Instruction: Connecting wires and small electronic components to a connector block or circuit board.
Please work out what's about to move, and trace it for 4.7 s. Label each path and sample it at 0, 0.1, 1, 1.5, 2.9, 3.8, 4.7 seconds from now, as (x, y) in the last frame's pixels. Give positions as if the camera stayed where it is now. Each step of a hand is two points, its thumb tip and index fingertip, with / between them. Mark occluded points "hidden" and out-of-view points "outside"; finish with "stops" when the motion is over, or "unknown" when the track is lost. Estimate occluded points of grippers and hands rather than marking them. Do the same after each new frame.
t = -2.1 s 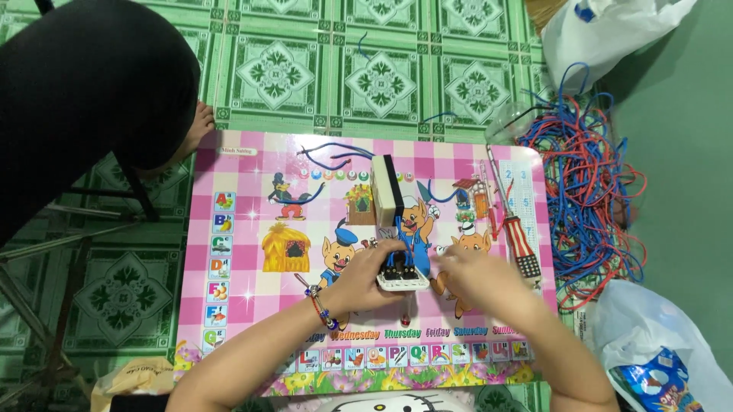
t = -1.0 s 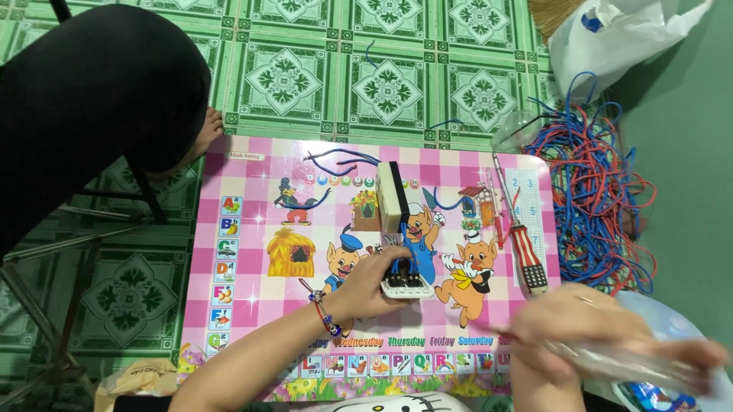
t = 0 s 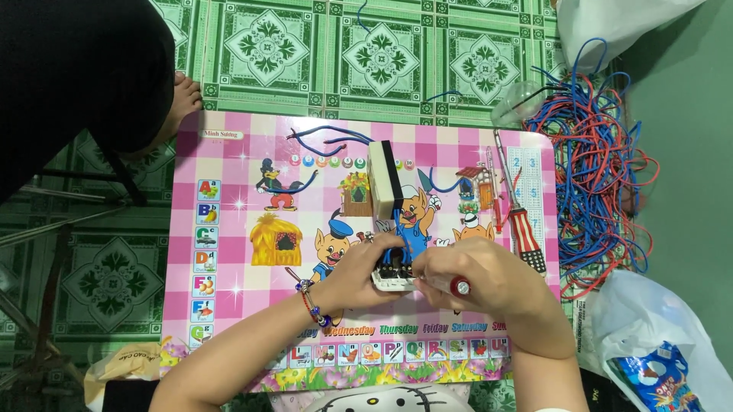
clear tester screwdriver with red cap: (442, 283) (441, 283) (427, 289) (427, 291) (425, 287) stops
right hand: (416, 281)/(425, 276) (415, 281)/(423, 276) (412, 302)/(427, 290) (425, 303)/(438, 307) (425, 292)/(433, 292) (418, 298)/(426, 294) (418, 294)/(431, 290)

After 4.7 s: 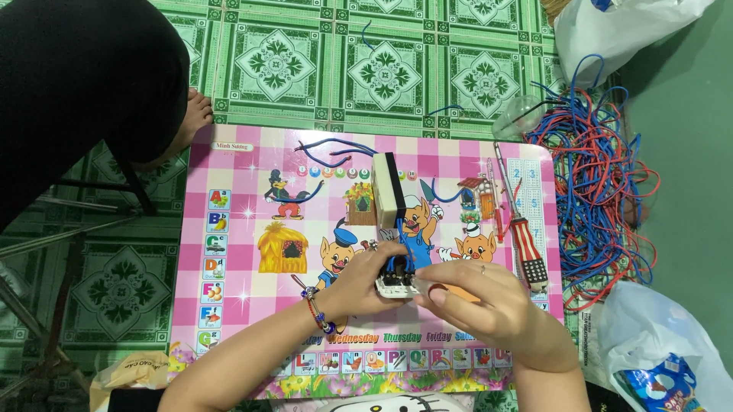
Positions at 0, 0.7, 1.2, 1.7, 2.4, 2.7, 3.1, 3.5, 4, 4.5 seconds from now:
clear tester screwdriver with red cap: (425, 287) (426, 299) (429, 290) (426, 299) (425, 299) (420, 304) (422, 294) (432, 291) (433, 287) (426, 297)
right hand: (422, 299)/(434, 294) (428, 312)/(429, 298) (426, 305)/(442, 299) (428, 310)/(438, 304) (425, 310)/(432, 310) (428, 321)/(424, 317) (429, 307)/(428, 301) (429, 298)/(441, 296) (425, 296)/(446, 293) (429, 304)/(435, 301)

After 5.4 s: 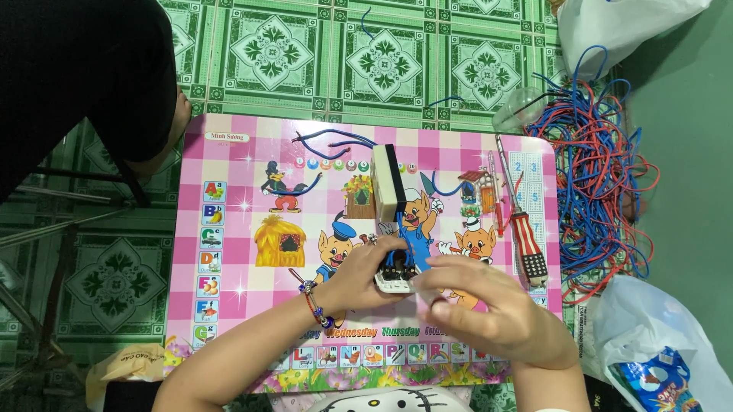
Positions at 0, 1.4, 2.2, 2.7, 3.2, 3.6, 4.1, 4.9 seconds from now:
white switch plate with terminal blocks: (394, 278) (394, 278) (400, 278) (396, 277) (397, 274) (357, 249) (347, 288) (336, 262)
cream socket box with black back: (388, 181) (388, 181) (388, 181) (388, 181) (388, 181) (374, 182) (370, 237) (429, 305)
clear tester screwdriver with red cap: (427, 296) (424, 294) (438, 271) (427, 293) (641, 331) (462, 279) (451, 286) hidden
left hand: (405, 293)/(406, 246) (405, 293)/(405, 247) (407, 293)/(406, 248) (405, 292)/(407, 246) (405, 287)/(403, 246) (371, 271)/(367, 220) (364, 305)/(367, 277) (348, 288)/(360, 268)
right hand: (428, 313)/(442, 311) (425, 308)/(433, 305) (439, 282)/(458, 271) (429, 306)/(435, 308) (629, 327)/(716, 330) (448, 246)/(441, 237) (433, 252)/(424, 250) (444, 326)/(444, 289)

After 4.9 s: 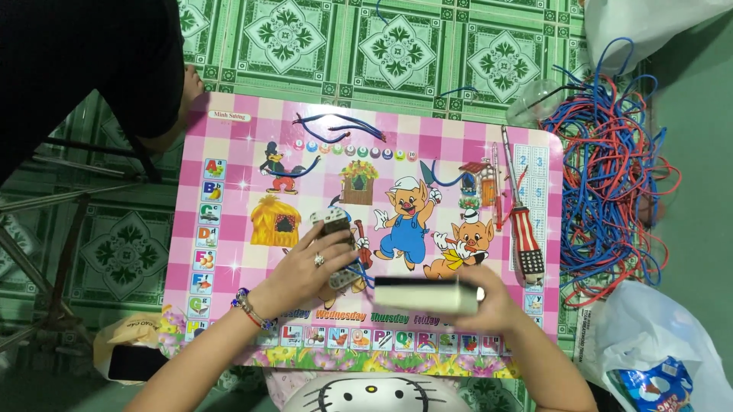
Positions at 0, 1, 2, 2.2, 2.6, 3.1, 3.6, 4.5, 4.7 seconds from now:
white switch plate with terminal blocks: (337, 246) (352, 234) (350, 228) (348, 230) (345, 233) (339, 234) (344, 225) (373, 205) (373, 205)
cream socket box with black back: (426, 295) (409, 305) (405, 282) (416, 272) (411, 280) (430, 261) (426, 272) (377, 298) (377, 298)
left hand: (347, 272)/(359, 254) (356, 261)/(364, 226) (358, 260)/(363, 225) (366, 269)/(362, 227) (368, 266)/(362, 225) (366, 257)/(354, 213) (355, 249)/(354, 212) (355, 244)/(361, 230) (366, 256)/(370, 231)
right hand: (442, 319)/(445, 283) (433, 335)/(427, 314) (419, 303)/(409, 292) (419, 295)/(414, 288) (397, 315)/(392, 301) (456, 260)/(453, 243) (439, 285)/(448, 261) (411, 306)/(398, 289) (411, 308)/(397, 290)

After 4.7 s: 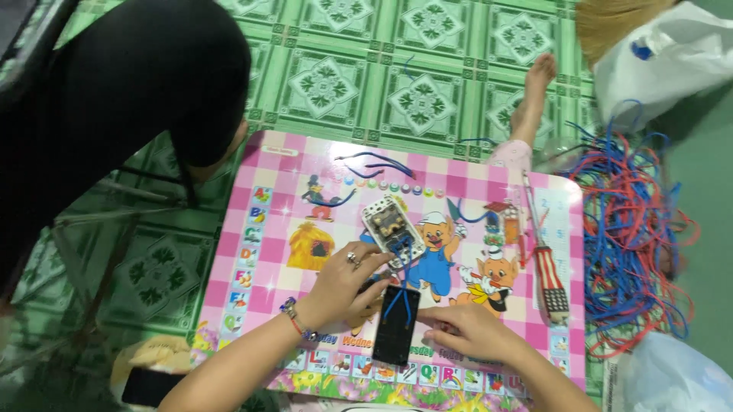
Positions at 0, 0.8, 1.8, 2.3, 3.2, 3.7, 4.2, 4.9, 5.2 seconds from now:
white switch plate with terminal blocks: (393, 229) (393, 229) (409, 243) (411, 289) (412, 301) (412, 300) (413, 299) (415, 291) (416, 292)
cream socket box with black back: (396, 325) (337, 288) (322, 246) stops
short blue wire piece: (332, 204) (332, 204) (332, 204) (332, 204) (350, 208) (346, 213) (364, 214) hidden hidden
left hand: (388, 281)/(391, 257) (366, 327)/(379, 306) (405, 278)/(394, 251) (387, 306)/(389, 275) (338, 214)/(338, 212) (343, 222)/(342, 213) (364, 217)/(366, 214) (404, 276)/(407, 277) (403, 279)/(405, 280)
right hand: (430, 335)/(416, 317) (431, 337)/(416, 310) (433, 335)/(418, 313) (450, 306)/(442, 284) (442, 306)/(435, 291) (442, 308)/(438, 295) (444, 305)/(440, 295) (445, 301)/(442, 287) (446, 299)/(441, 287)

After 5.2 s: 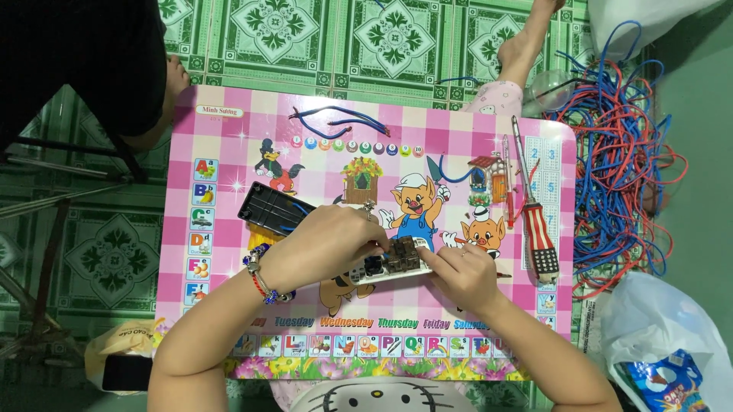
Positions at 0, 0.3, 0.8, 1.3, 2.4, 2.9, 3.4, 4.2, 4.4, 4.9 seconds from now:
short blue wire piece: hidden hidden hidden (352, 212) (347, 166) (321, 170) stops
short blue wire piece: (455, 181) (455, 181) (455, 181) (455, 181) (455, 181) (479, 164) (423, 238) (413, 245) stops
left hand: (378, 247)/(380, 248) (378, 250)/(381, 251) (368, 262)/(377, 258) (354, 226)/(363, 194) (335, 172)/(341, 168) (449, 188)/(456, 172) (401, 235)/(401, 232) (395, 243)/(391, 239) (394, 243)/(391, 239) (398, 248)/(396, 248)

